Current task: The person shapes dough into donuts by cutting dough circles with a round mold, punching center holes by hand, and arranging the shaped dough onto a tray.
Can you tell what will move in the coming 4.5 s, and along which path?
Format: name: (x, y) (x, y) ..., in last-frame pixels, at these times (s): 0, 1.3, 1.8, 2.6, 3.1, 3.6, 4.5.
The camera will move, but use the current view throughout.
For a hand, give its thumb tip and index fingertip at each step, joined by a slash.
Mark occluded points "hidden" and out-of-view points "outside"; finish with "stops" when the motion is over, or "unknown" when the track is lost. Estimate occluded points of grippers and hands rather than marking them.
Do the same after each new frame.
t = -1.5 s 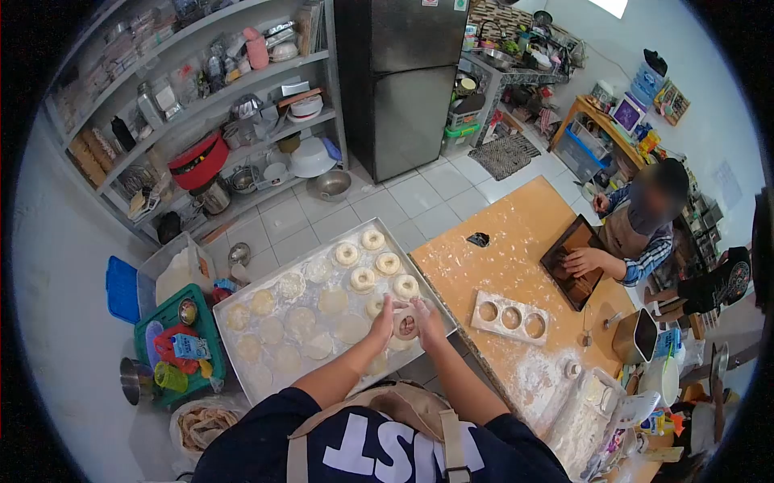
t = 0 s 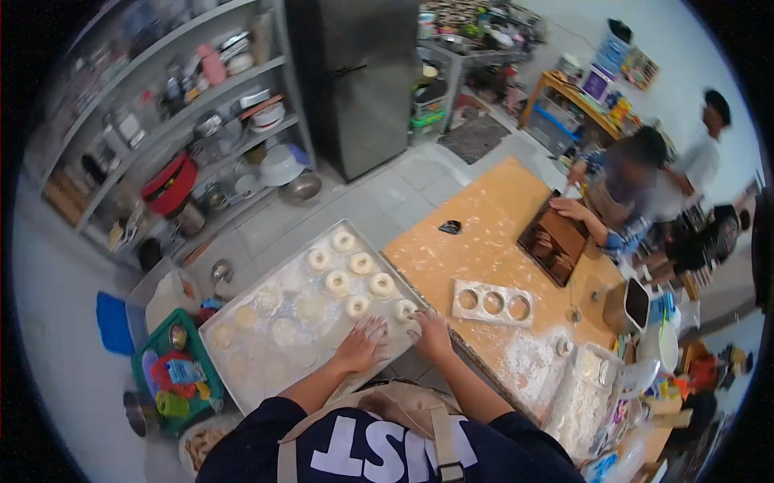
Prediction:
white three-hole donut mold: (492, 303) (520, 316) (507, 309) (492, 303) (526, 355) stops
piece of floured donut dough: hidden (569, 442) (569, 442) (584, 433) (583, 405) (527, 357) (522, 357)
left hand: (385, 356)/(383, 325) (523, 357)/(530, 328) (507, 345)/(517, 312) (481, 327)/(488, 291) (508, 367)/(528, 342) (501, 362)/(525, 335) (503, 363)/(528, 335)
right hand: (410, 333)/(411, 317) (577, 439)/(583, 429) (579, 438)/(583, 427) (585, 436)/(588, 429) (585, 404)/(588, 395) (525, 362)/(531, 349) (569, 350)/(569, 341)

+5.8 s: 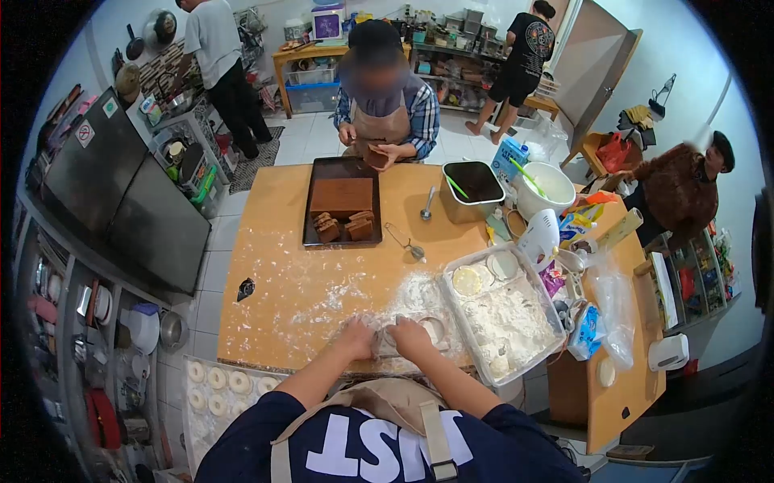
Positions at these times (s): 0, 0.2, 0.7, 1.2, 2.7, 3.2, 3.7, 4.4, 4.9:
small round white dough press: (391, 332) (392, 331) (395, 329) (410, 326) (412, 324) (413, 323) (414, 323) (396, 331) (411, 325)
right hand: (400, 336)/(393, 333) (400, 337)/(394, 334) (403, 335)/(397, 331) (416, 330)/(410, 325) (419, 331)/(412, 325) (419, 330)/(411, 324) (420, 330)/(412, 324) (401, 337)/(396, 335) (416, 330)/(410, 325)

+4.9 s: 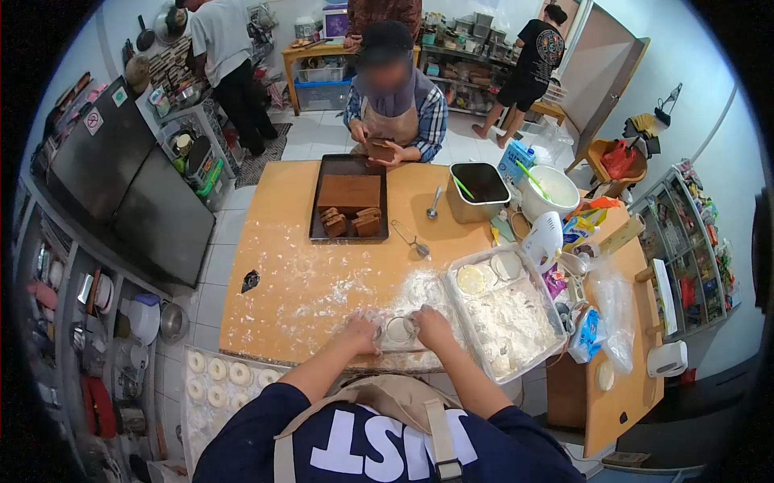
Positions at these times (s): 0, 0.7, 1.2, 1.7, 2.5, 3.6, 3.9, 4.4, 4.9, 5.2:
small round white dough press: (415, 321) (396, 328) (398, 325) (411, 319) (400, 323) (399, 321) (393, 328) stops
right hand: (420, 326)/(414, 321) (403, 333)/(399, 330) (406, 328)/(399, 326) (421, 326)/(415, 323) (407, 324)/(401, 319) (413, 321)/(402, 315) (404, 331)/(398, 329) (407, 328)/(402, 327) (406, 332)/(400, 330) (403, 334)/(398, 332)

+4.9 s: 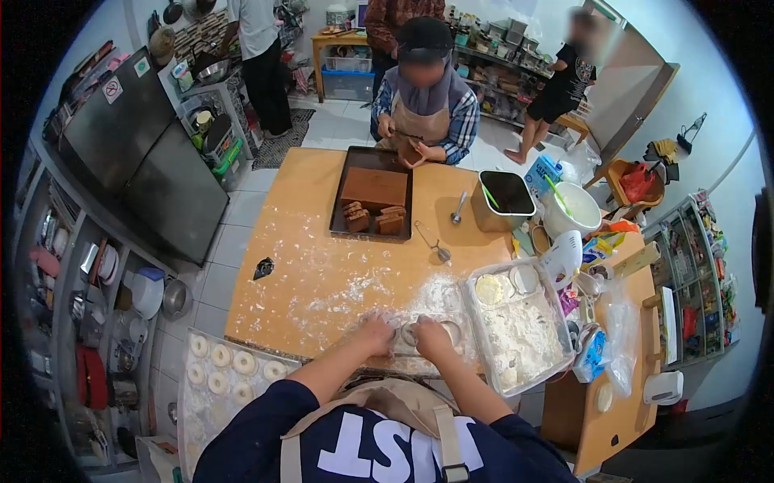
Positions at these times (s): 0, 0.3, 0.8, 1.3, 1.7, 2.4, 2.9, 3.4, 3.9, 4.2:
white three-hole donut mold: (412, 336) (411, 336) (412, 337) (412, 336) (411, 335) (414, 335) (413, 335) (413, 336) (413, 333) (395, 312)
small round white dough press: (411, 332) (410, 332) (421, 327) (409, 333) (437, 297) (443, 293) stops
left hand: (389, 354)/(395, 325) (390, 354)/(398, 323) (392, 352)/(399, 320) (387, 353)/(396, 325) (388, 359)/(393, 323) (390, 357)/(396, 321) (389, 357)/(398, 321) (388, 356)/(399, 320) (390, 355)/(397, 319) (381, 346)/(372, 305)
right hand: (421, 337)/(416, 334) (418, 338)/(412, 336) (429, 331)/(423, 328) (418, 337)/(414, 336) (447, 306)/(440, 298) (422, 343)/(419, 331) (420, 336)/(419, 329) (419, 339)/(416, 329) (437, 315)/(434, 306) (479, 299)/(477, 295)

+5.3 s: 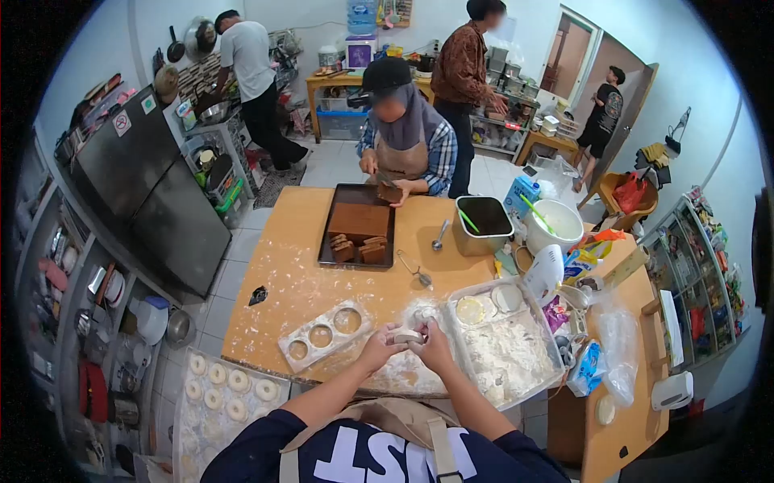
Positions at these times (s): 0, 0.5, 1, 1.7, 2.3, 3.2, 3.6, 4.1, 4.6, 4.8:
piece of floured donut dough: (406, 337) (447, 335) (450, 336) (445, 337) (319, 383) (229, 442) (211, 446) (196, 428) (193, 419) (190, 418)
left hand: (407, 346)/(402, 324) (446, 340)/(437, 325) (446, 325)/(446, 321) (428, 330)/(437, 325) (285, 372)/(311, 370) (198, 435)/(219, 434) (186, 449)/(199, 440) (174, 441)/(183, 426) (172, 426)/(183, 415) (169, 426)/(179, 413)
right hand: (409, 342)/(419, 328) (452, 338)/(466, 327) (452, 336)/(465, 308) (446, 333)/(453, 306) (301, 375)/(304, 369) (206, 426)/(209, 428) (191, 435)/(195, 436) (176, 413)/(179, 417) (171, 408)/(177, 411) (171, 406)/(174, 406)

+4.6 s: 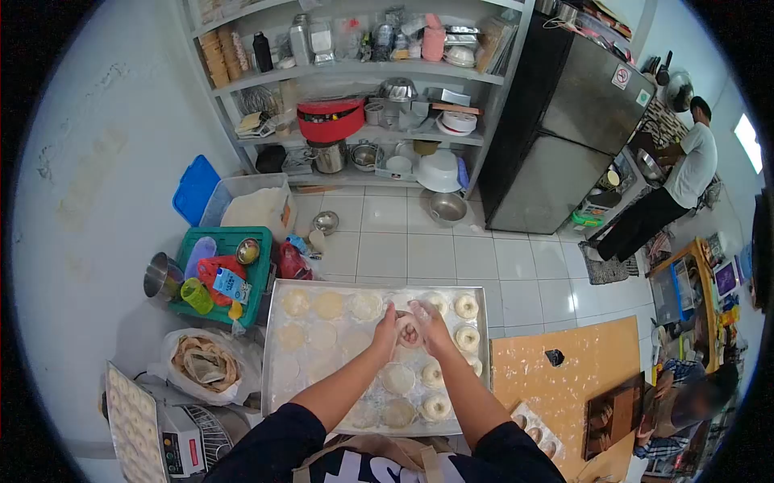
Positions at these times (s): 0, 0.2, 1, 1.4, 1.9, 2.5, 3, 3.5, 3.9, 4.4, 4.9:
white three-hole donut mold: (536, 435) (536, 435) (536, 435) (536, 435) (536, 435) (536, 435) (536, 435) (534, 436) (528, 454) outside outside
piece of floured donut dough: (409, 330) (408, 324) (404, 310) stops
left hand: (387, 303)/(408, 315) (384, 299)/(408, 309) (385, 287)/(389, 295) (399, 297)/(391, 293) (388, 320)/(392, 306) (368, 385)/(376, 347) (454, 441)/(485, 420) (509, 458)/(545, 430) (504, 472)/(539, 455) outside outside
right hand: (415, 304)/(410, 306) (417, 302)/(414, 300) (409, 292)/(412, 294) (410, 306)/(412, 294) (412, 321)/(406, 304) (433, 415)/(449, 392) outside outside outside outside outside

